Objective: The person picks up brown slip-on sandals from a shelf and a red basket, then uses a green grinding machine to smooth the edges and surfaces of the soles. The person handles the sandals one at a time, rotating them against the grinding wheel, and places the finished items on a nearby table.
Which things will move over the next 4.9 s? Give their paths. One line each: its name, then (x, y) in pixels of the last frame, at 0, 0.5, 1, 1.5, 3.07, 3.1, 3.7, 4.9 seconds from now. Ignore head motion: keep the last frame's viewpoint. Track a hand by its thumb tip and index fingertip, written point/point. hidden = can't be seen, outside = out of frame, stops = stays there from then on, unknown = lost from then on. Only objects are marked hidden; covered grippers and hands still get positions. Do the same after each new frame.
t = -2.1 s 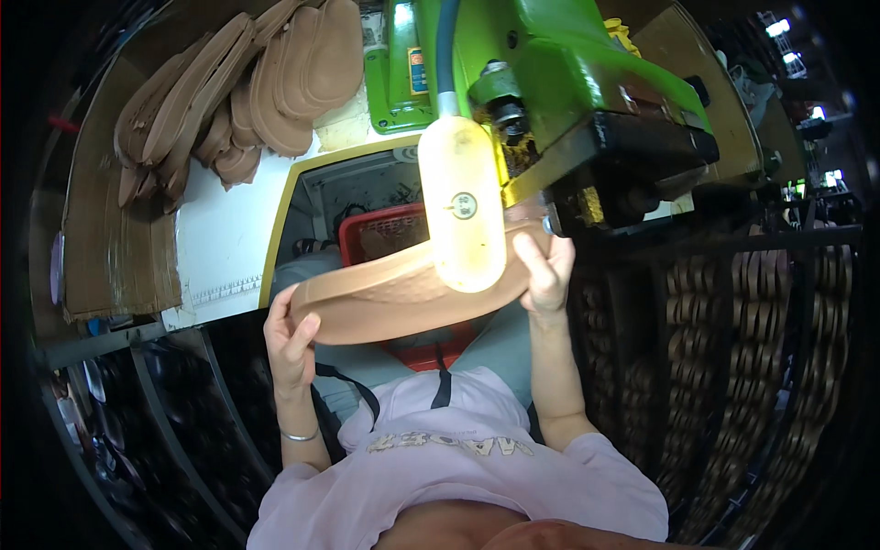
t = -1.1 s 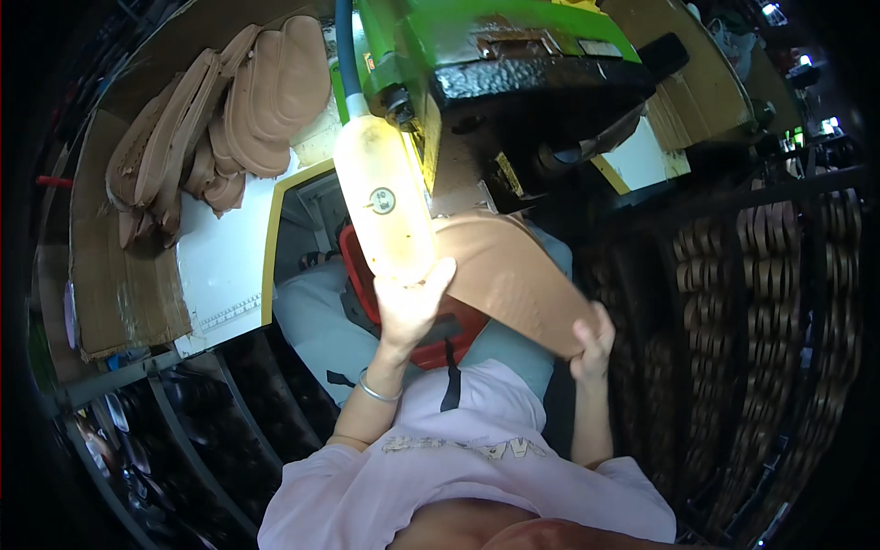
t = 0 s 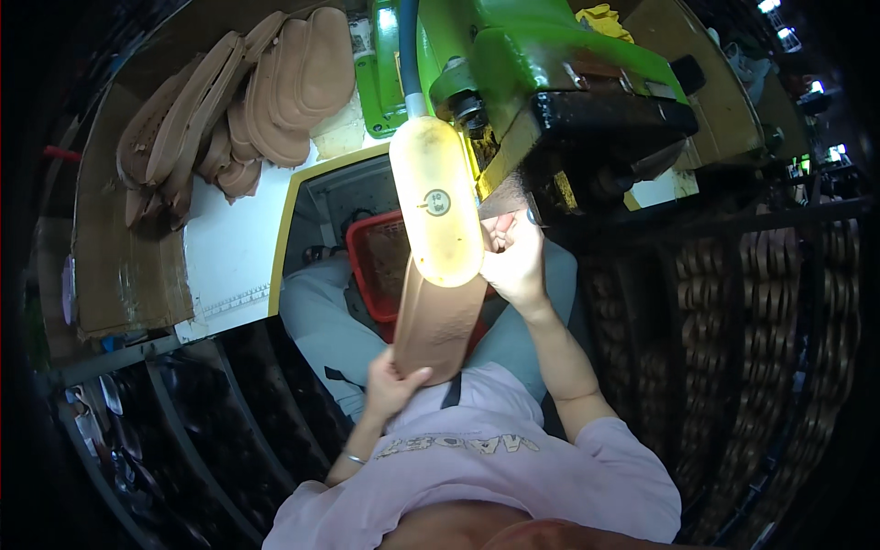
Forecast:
brown sandal sole: (443, 305) (569, 216) (586, 86) (608, 83) hidden hidden hidden hidden
brown sandal sole: (327, 62) (327, 62) (326, 61) (325, 60) (492, 301) (491, 300) (534, 264) (490, 297)
left hand: (428, 369)/(417, 350) (526, 284)/(524, 267) (291, 131)/(273, 121) (314, 99)/(285, 91) (489, 257)/(480, 237) (483, 261)/(475, 240) (467, 273)/(453, 238) (470, 263)/(459, 242)
right hand: (460, 252)/(486, 216) (560, 263)/(578, 234) (603, 105)/(600, 104) (627, 118)/(624, 116) (479, 375)/(475, 352) (486, 376)/(482, 354) (630, 244)/(632, 228) (502, 352)/(505, 329)

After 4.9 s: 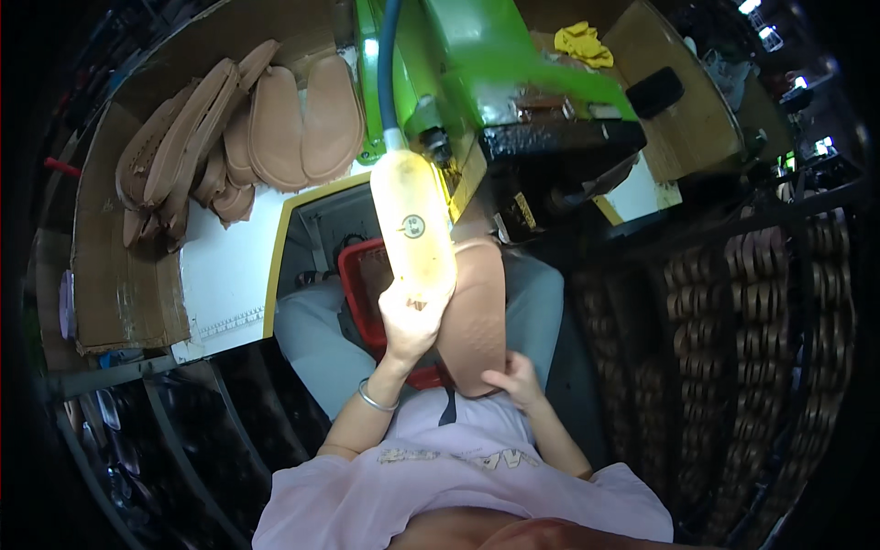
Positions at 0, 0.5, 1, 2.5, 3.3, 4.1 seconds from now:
brown sandal sole: (472, 316) (504, 277) (388, 309) hidden hidden hidden
brown sandal sole: (331, 117) (331, 117) (331, 117) (401, 310) (495, 316) (456, 285)
left hand: (450, 285)/(438, 265) (431, 279)/(422, 251) (292, 322)/(285, 310) (437, 356)/(423, 323) (464, 292)/(455, 265) (392, 311)/(387, 291)
right hand: (488, 370)/(491, 347) (599, 222)/(598, 211) (473, 270)/(479, 231) (445, 340)/(438, 315) (523, 381)/(521, 364) (569, 238)/(570, 218)

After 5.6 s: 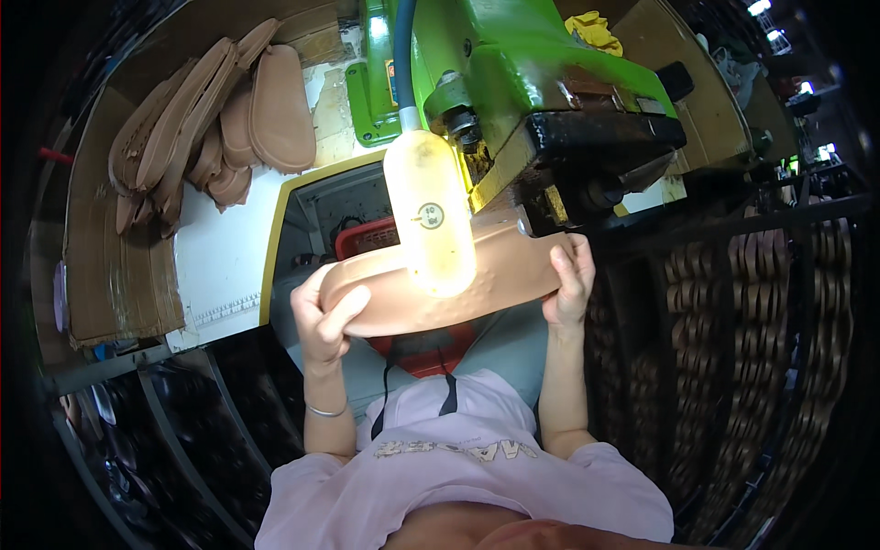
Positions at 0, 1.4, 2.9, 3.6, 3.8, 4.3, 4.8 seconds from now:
brown sandal sole: (447, 286) (465, 303) (518, 264) (534, 265) (517, 263) (539, 276) (487, 269)
left hand: (360, 294)/(359, 269) (434, 276)/(432, 260) (437, 267)/(432, 245) (447, 259)/(444, 252) (430, 265)/(424, 252) (484, 258)/(480, 245) (399, 275)/(391, 251)
right hand: (557, 250)/(561, 241) (455, 380)/(456, 354) (611, 216)/(606, 206) (635, 220)/(630, 205) (619, 215)/(615, 200) (624, 287)/(619, 274) (594, 204)/(586, 191)

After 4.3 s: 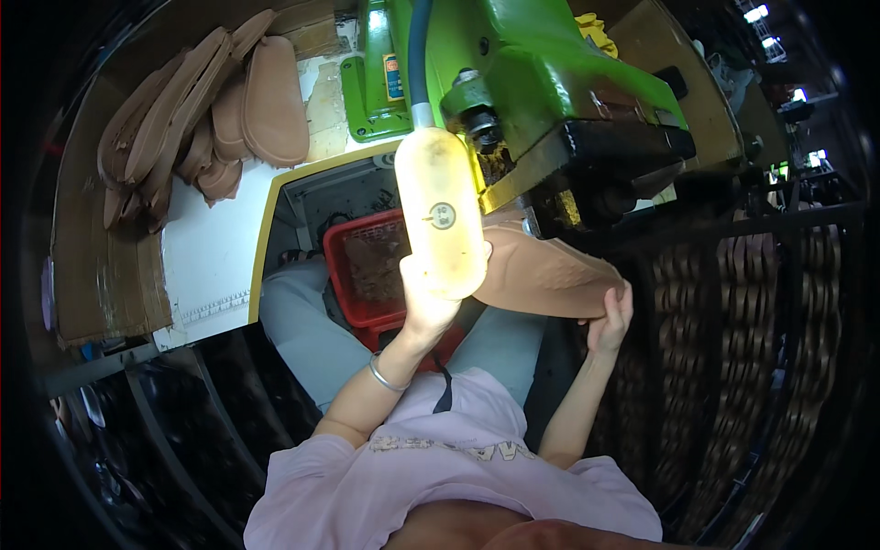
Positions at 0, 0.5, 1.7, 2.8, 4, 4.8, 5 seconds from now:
brown sandal sole: (533, 275) (484, 268) (457, 311) (528, 291) (534, 69) hidden hidden
brown sandal sole: (275, 102) (275, 102) (275, 102) (275, 102) (353, 278) (481, 299) (468, 307)
left hand: (481, 256)/(477, 243) (395, 272)/(388, 248) (451, 316)/(437, 282) (417, 259)/(401, 229) (371, 332)/(353, 288) (478, 273)/(467, 258) (478, 267)/(467, 256)
right hand: (616, 288)/(611, 275) (590, 205)/(583, 193) (478, 263)/(510, 247) (592, 254)/(602, 229) outside/(574, 1) (457, 370)/(450, 349) (448, 382)/(442, 360)

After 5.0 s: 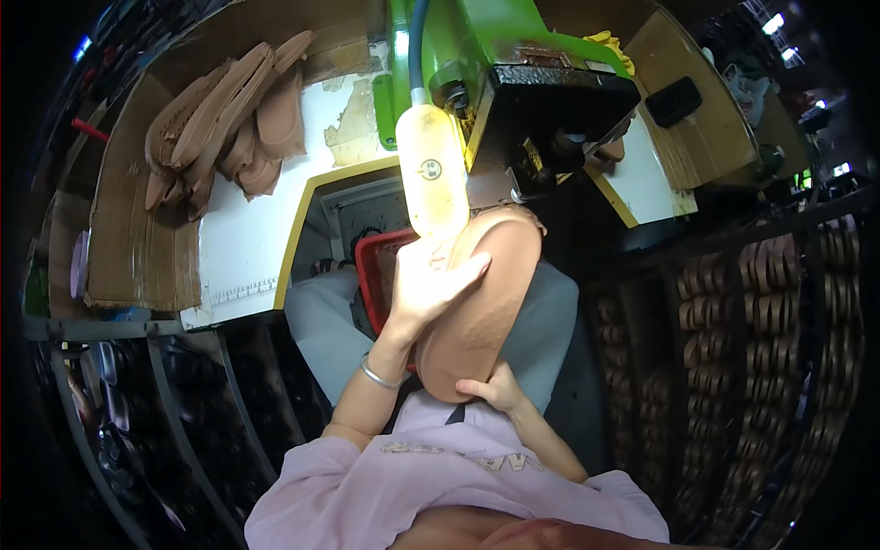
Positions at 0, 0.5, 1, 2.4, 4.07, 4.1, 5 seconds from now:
brown sandal sole: (478, 302) (474, 311) (507, 321) (511, 327) (539, 336) (533, 331) (514, 298)
left hand: (487, 261)/(477, 252) (450, 286)/(416, 250) (503, 283)/(503, 245) (503, 286)/(485, 262) (360, 280)/(361, 261) (396, 304)/(385, 269) (471, 267)/(465, 256)
right hand: (460, 384)/(457, 363) (504, 377)/(506, 359) (511, 393)/(510, 368) (555, 297)/(536, 296) (599, 373)/(600, 360) (590, 369)/(593, 355) (568, 353)/(573, 345)

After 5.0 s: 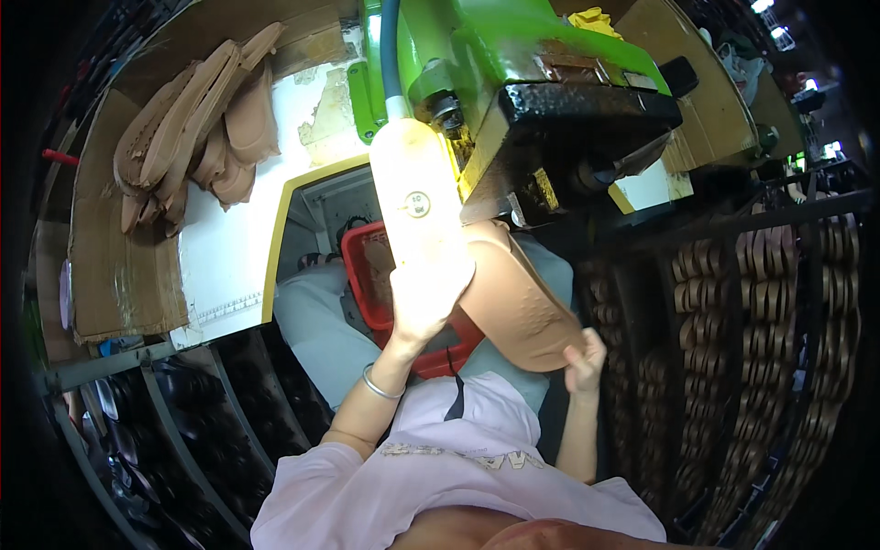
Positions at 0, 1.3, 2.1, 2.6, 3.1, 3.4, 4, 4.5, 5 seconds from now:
brown sandal sole: (512, 297) (415, 287) (439, 273) (423, 271) (441, 274) (407, 293) (464, 285) (506, 297) (501, 268)
left hand: (466, 269)/(460, 257) (335, 309)/(327, 280) (358, 286)/(344, 258) (344, 302)/(326, 297) (352, 291)/(329, 256) (303, 316)/(289, 286) (477, 254)/(470, 234) (456, 278)/(440, 248) (417, 275)/(406, 252)
right hand: (567, 346)/(572, 337) (532, 219)/(540, 184) (555, 208)/(563, 183) (537, 235)/(554, 203) (558, 214)/(564, 199) (506, 234)/(516, 214) (487, 259)/(510, 231) (548, 353)/(551, 330) (593, 228)/(596, 212)

